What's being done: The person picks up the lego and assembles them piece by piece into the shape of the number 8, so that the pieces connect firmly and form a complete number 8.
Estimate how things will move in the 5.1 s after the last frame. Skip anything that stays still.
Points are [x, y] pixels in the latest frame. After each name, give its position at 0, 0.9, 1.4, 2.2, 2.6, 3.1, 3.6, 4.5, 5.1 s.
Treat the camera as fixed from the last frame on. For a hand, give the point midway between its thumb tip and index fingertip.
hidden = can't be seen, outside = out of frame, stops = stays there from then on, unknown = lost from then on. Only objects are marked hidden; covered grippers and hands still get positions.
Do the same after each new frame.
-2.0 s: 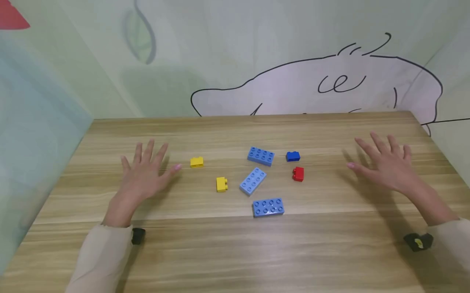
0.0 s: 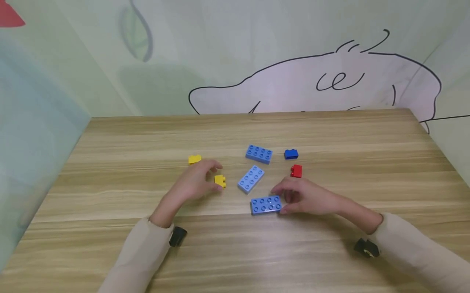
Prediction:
small yellow brick: [220, 181] [220, 181] [220, 181] [226, 179] [246, 189] [256, 200] stops
left hand: [214, 177] [216, 181] [216, 182] [219, 180] [239, 189] [247, 200] [248, 201] [249, 201] [245, 203]

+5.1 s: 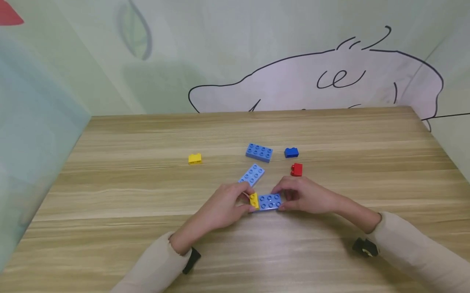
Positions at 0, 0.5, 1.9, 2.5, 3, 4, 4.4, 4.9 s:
small red brick: [297, 169] [297, 169] [297, 169] [297, 169] [296, 170] [293, 173] [281, 191] [277, 194]
right hand: [266, 201] [265, 201] [266, 200] [277, 180] [284, 170] [285, 175] [272, 191] [268, 195]

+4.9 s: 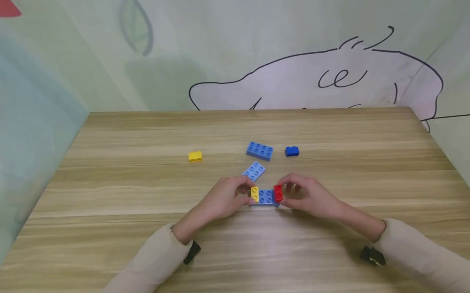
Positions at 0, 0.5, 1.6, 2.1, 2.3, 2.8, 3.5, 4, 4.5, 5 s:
left hand: [247, 195] [247, 195] [247, 195] [247, 194] [247, 194] [246, 193] [237, 177] [237, 178] [231, 176] [231, 171]

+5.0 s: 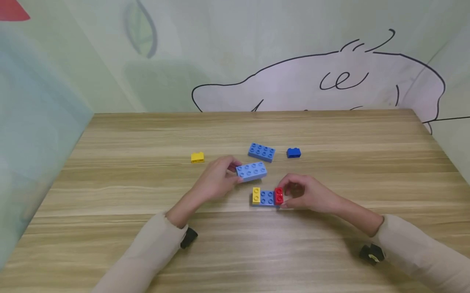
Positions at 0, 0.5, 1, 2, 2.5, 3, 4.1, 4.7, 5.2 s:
long light blue brick: [251, 172] [264, 180] [266, 186] stops
left hand: [233, 172] [245, 179] [247, 186] stops

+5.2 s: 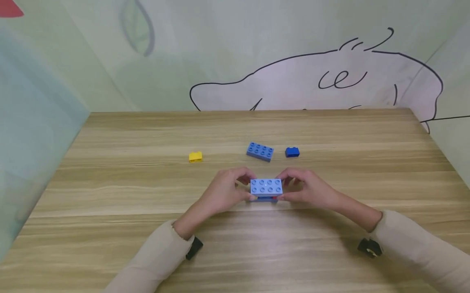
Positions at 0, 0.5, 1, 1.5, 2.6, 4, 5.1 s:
small dark blue brick: [292, 152] [292, 152] [292, 152] [292, 152] [295, 162] [279, 182] [278, 183]
right hand: [267, 189] [272, 182] [289, 147] [286, 150] [286, 163] [272, 185] [270, 186]

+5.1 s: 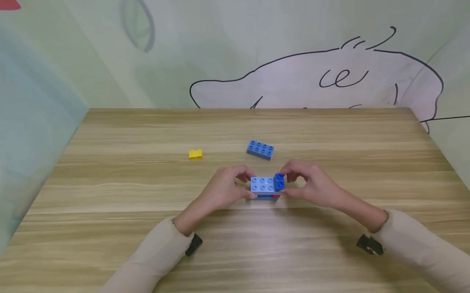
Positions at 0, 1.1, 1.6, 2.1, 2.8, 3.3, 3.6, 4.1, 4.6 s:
small yellow brick: [195, 153] [195, 153] [195, 153] [197, 154] [205, 155] [221, 152] [239, 165] [254, 179] [256, 181]
left hand: [247, 187] [239, 173] [195, 146] [192, 151] [201, 154] [215, 153] [232, 164] [247, 179] [248, 181]

